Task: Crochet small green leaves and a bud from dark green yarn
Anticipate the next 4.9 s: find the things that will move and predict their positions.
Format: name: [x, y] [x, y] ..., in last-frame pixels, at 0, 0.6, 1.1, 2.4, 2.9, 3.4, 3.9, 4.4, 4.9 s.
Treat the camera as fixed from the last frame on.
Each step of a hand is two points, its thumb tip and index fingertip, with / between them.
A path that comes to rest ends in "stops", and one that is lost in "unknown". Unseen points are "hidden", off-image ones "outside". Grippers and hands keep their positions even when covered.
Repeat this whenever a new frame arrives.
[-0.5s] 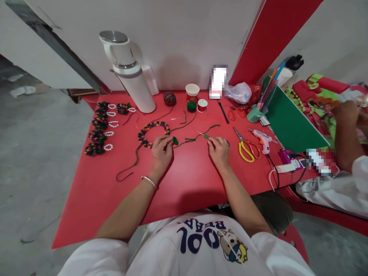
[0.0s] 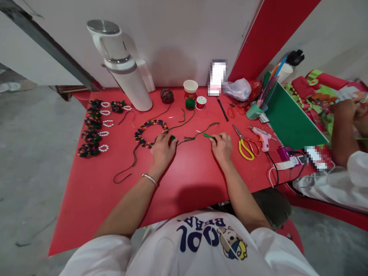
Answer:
green-handled crochet hook: [208, 136] [210, 139] [216, 146] [221, 147] stops
dark green yarn strand: [200, 133] [199, 134] hidden [207, 154] [209, 150] [208, 149] [201, 153] [199, 146] [202, 146]
left hand: [175, 139]/[173, 136] [190, 137]/[190, 138] unknown
right hand: [211, 137]/[211, 136] [217, 139]/[214, 142] [223, 148]/[219, 147] [213, 158]/[207, 147] [222, 151]/[221, 141] [223, 152]/[220, 145] [203, 158]/[200, 158] [203, 155]/[196, 145] [207, 153]/[198, 150]

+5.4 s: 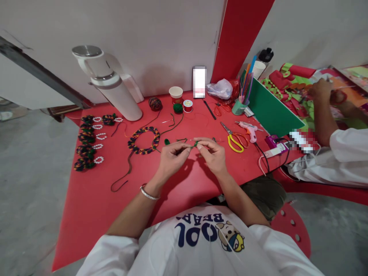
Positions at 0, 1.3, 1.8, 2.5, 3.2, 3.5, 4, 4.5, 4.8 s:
dark green yarn strand: [195, 145] [190, 147] [189, 150] [183, 142] [184, 143] [187, 145] [191, 144] [189, 150] [189, 150]
left hand: [190, 148]/[193, 151] [193, 147]/[191, 148] [189, 148]/[189, 153] [183, 145]/[185, 151] [182, 146]/[184, 154] [186, 147]/[187, 155] [187, 147]/[188, 152] [193, 150]/[188, 145] [193, 149]/[190, 152]
right hand: [198, 145]/[194, 147] [191, 152]/[187, 146] [187, 155]/[185, 147] [188, 151]/[181, 139] [190, 151]/[180, 146] [190, 147]/[185, 149] [199, 141]/[194, 143] [195, 144]/[191, 147] [193, 144]/[190, 148]

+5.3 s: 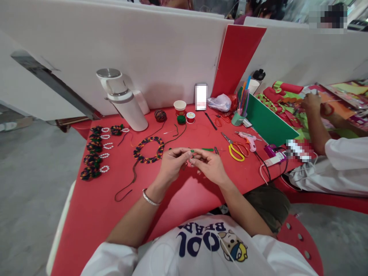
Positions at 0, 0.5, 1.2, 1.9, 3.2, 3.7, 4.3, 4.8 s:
green-handled crochet hook: [208, 150] [208, 150] [207, 152] [216, 140] [209, 157] [209, 159] stops
right hand: [190, 160]/[188, 151] [208, 158]/[205, 155] [207, 150]/[207, 151] [216, 137]/[215, 139] [206, 153]/[199, 149] [206, 153]/[200, 151] [199, 156]/[195, 152] [191, 160]/[194, 148]

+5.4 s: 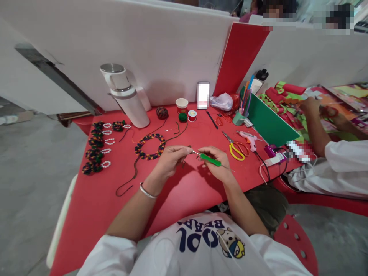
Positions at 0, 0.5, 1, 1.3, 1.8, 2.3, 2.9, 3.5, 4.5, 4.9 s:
green-handled crochet hook: [210, 159] [212, 159] [215, 159] [211, 163] [212, 161] [203, 164] [213, 163] [215, 165] [219, 161] [219, 161]
left hand: [194, 150]/[190, 156] [194, 149]/[188, 156] [193, 149]/[190, 154] [199, 151]/[195, 141] [197, 152]/[194, 143] [194, 151]/[192, 144] [194, 158]/[195, 149] stops
right hand: [197, 157]/[197, 152] [199, 153]/[200, 159] [205, 149]/[202, 157] [203, 151]/[198, 158] [202, 154]/[198, 158] [194, 159]/[193, 153] [200, 169]/[197, 157] [201, 169]/[199, 160] [207, 157]/[201, 160] [207, 157]/[202, 159]

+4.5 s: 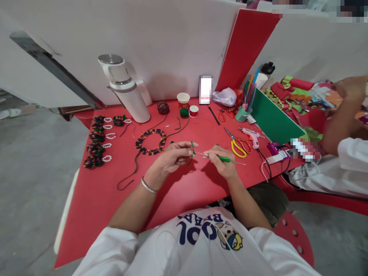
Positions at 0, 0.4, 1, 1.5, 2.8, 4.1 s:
green-handled crochet hook: [221, 158] [220, 158] [220, 158] [213, 160] [218, 160] [215, 157]
right hand: [209, 154]/[203, 156] [209, 153]/[203, 156] [207, 153]/[201, 155] [201, 156]/[195, 152] [206, 161]/[202, 156] [202, 157]/[198, 152]

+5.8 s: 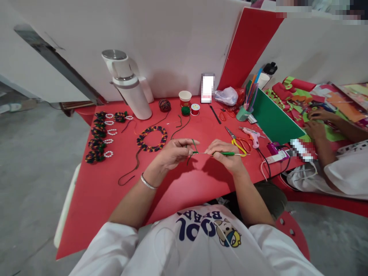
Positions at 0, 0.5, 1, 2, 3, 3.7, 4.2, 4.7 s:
green-handled crochet hook: [225, 153] [209, 158] [224, 154] [211, 160] [226, 155] [219, 158] [215, 155] [217, 158]
left hand: [193, 154]/[198, 144] [201, 149]/[198, 134] [193, 155]/[199, 143] [203, 148]/[199, 139] [198, 155]/[200, 145] [197, 153]/[199, 141] [200, 153]/[200, 137] [199, 153]/[202, 139]
right hand: [211, 155]/[206, 155] [201, 152]/[199, 145] [210, 155]/[205, 151] [201, 156]/[197, 149] [212, 159]/[205, 156] [205, 160]/[200, 153] [207, 153]/[200, 149] [204, 157]/[199, 150]

